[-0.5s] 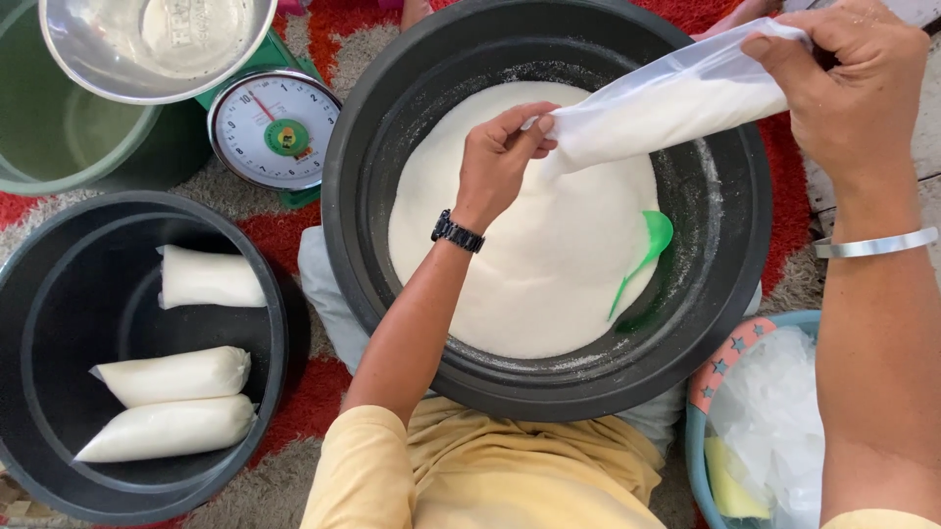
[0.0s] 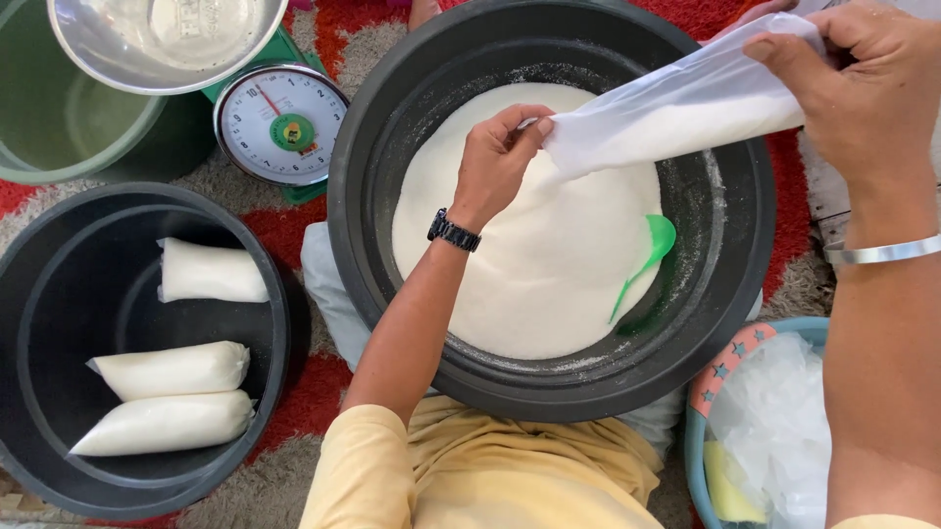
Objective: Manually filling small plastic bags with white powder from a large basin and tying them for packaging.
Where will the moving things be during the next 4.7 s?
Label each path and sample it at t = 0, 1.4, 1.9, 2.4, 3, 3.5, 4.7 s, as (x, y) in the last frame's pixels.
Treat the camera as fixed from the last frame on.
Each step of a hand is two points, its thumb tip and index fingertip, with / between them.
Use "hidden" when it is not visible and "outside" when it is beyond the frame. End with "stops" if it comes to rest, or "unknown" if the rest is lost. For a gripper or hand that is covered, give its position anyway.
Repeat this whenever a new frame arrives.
clear plastic powder bag: (679, 106) (552, 119) (805, 229) hidden hidden hidden hidden
clear plastic powder bag: (171, 372) (171, 372) (171, 372) (171, 372) (137, 365) (138, 374) (84, 279)
left hand: (545, 128)/(554, 119) (524, 128)/(533, 106) (460, 219)/(468, 172) (212, 338)/(178, 312) (200, 360)/(176, 327) (222, 379)/(202, 334) outside
right hand: (750, 37)/(779, 43) (574, 159)/(568, 120) (821, 275)/(826, 283) (793, 286)/(804, 279) (866, 332)/(864, 317) (796, 306)/(799, 294) (475, 250)/(482, 214)

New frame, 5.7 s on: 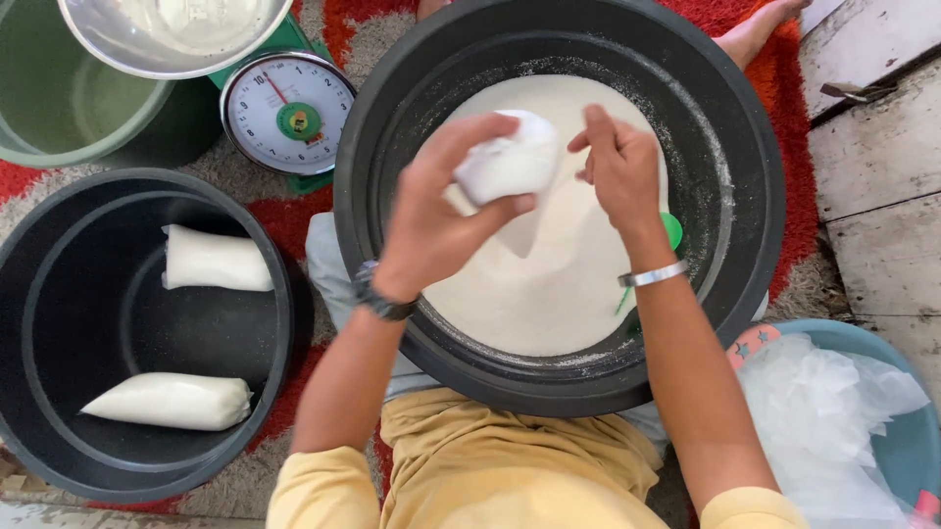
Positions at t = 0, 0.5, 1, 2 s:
clear plastic powder bag: (510, 173) (567, 158) (572, 165) (578, 169)
left hand: (525, 209)/(509, 127) (563, 192)/(553, 111) (555, 129)/(561, 130) (551, 158)/(561, 151)
right hand: (590, 116)/(570, 142) (557, 183)/(580, 116) (555, 187)/(572, 125) (578, 162)/(577, 150)

